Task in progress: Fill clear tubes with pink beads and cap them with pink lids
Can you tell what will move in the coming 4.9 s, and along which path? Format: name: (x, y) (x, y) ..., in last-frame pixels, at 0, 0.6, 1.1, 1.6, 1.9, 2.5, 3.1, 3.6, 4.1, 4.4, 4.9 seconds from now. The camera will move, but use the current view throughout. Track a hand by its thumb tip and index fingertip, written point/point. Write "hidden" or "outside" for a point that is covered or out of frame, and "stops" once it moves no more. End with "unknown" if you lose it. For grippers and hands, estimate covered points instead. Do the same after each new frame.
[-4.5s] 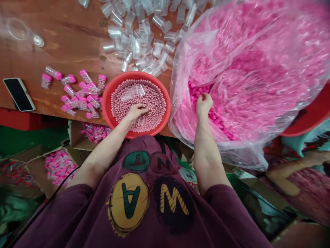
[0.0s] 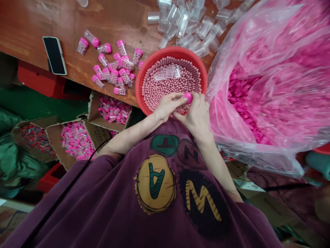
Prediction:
clear plastic tube: (183, 101) (170, 105) (120, 74) hidden hidden hidden hidden hidden hidden hidden hidden
pink lid: (188, 97) (171, 101) (124, 71) hidden hidden hidden hidden hidden hidden hidden hidden
clear plastic tube: hidden hidden (166, 105) (169, 100) (158, 93) (176, 96) (188, 92) (178, 93) (179, 95) (177, 97) (174, 102)
pink lid: hidden hidden hidden hidden hidden (227, 95) (216, 81) (184, 87) (184, 91) (182, 94) (180, 100)
left hand: (188, 97)/(187, 96) (176, 101)/(175, 103) (127, 70)/(125, 66) (169, 104)/(172, 95) (159, 96)/(162, 97) (178, 101)/(182, 92) (189, 96)/(195, 87) (181, 89)/(184, 92) (181, 90)/(185, 94) (184, 91)/(185, 95) (184, 101)/(181, 101)
right hand: (173, 109)/(183, 97) (162, 111)/(168, 102) (163, 108)/(164, 106) (167, 96)/(169, 100) (171, 103)/(173, 110) (223, 93)/(223, 91) (218, 86)/(207, 80) (189, 87)/(182, 85) (187, 94)/(181, 88) (185, 98)/(180, 89) (188, 93)/(189, 83)

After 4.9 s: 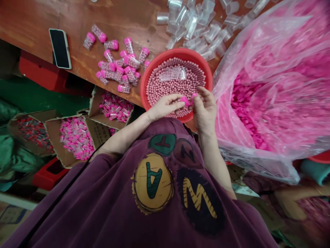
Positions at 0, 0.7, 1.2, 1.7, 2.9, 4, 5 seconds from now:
clear plastic tube: (178, 103) (185, 106) (184, 99) (181, 101) (163, 106) hidden hidden
pink lid: (185, 101) (192, 104) (193, 98) (189, 99) (168, 107) hidden hidden
left hand: (189, 103)/(185, 103) (201, 105)/(193, 108) (194, 102)/(193, 97) (191, 101)/(190, 99) (168, 109)/(169, 108) (172, 99)/(176, 95) (178, 104)/(181, 96)
right hand: (194, 95)/(194, 86) (199, 92)/(183, 95) (194, 98)/(191, 91) (190, 103)/(186, 95) (167, 88)/(160, 95) (179, 89)/(178, 100) (231, 101)/(235, 102)

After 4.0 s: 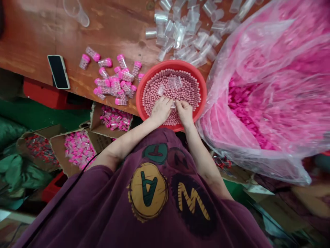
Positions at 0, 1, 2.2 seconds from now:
pink lid: hidden (232, 104) (172, 98)
left hand: (169, 107)/(172, 102) (175, 111)/(177, 103) (171, 98)/(170, 106)
right hand: (174, 97)/(174, 107) (228, 102)/(232, 103) (181, 105)/(173, 101)

